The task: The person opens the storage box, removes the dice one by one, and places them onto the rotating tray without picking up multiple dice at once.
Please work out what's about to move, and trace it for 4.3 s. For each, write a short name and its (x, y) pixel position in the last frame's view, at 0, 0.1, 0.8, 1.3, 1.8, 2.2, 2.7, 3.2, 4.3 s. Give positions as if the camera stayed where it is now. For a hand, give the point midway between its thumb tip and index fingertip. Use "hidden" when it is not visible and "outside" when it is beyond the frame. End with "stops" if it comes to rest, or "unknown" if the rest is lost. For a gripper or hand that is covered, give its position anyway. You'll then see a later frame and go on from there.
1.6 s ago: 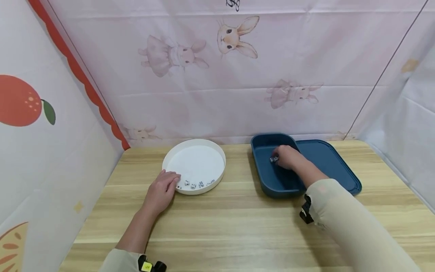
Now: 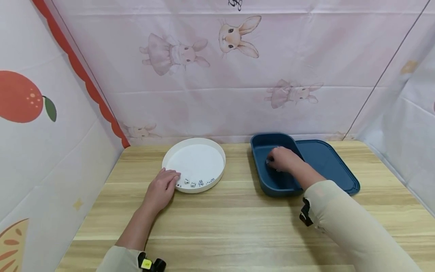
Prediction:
small white die: hidden hidden (266, 154) (256, 147) (228, 153) (216, 161) (209, 168) (208, 171) (203, 167)
right hand: (264, 164) (264, 163) (262, 154) (252, 149) (224, 154) (211, 162) (205, 169) (204, 170) (243, 146)

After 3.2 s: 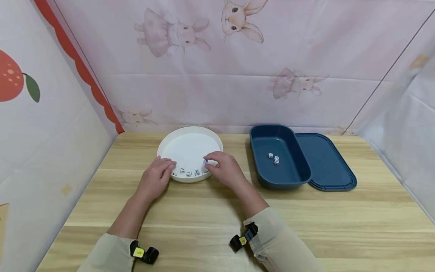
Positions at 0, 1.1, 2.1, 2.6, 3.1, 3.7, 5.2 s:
small white die: (271, 156) hidden (266, 162) (265, 164) (264, 149) (252, 139) (208, 166)
right hand: (201, 161) (242, 138) (263, 160) (260, 163) (259, 149) (247, 139) (203, 166)

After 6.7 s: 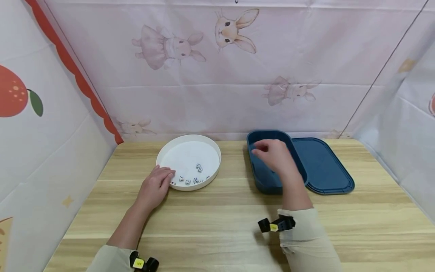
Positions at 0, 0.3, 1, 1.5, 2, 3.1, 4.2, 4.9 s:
small white die: (273, 165) (273, 165) (271, 167) (265, 170) (265, 171) (254, 156) (203, 172) (203, 171)
right hand: (250, 149) (270, 153) (267, 166) (260, 171) (259, 172) (250, 157) (199, 173) (201, 172)

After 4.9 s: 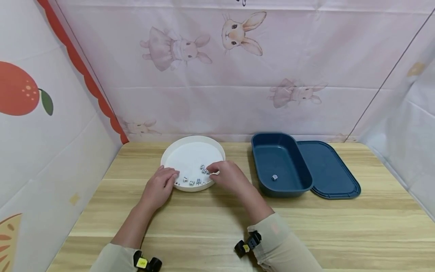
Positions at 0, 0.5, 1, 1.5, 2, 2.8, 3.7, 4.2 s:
small white die: (275, 178) (275, 178) (275, 178) hidden hidden (228, 159) (201, 179) (201, 179)
right hand: (205, 173) (225, 159) (259, 162) (266, 176) (265, 165) (224, 160) (205, 173) (218, 165)

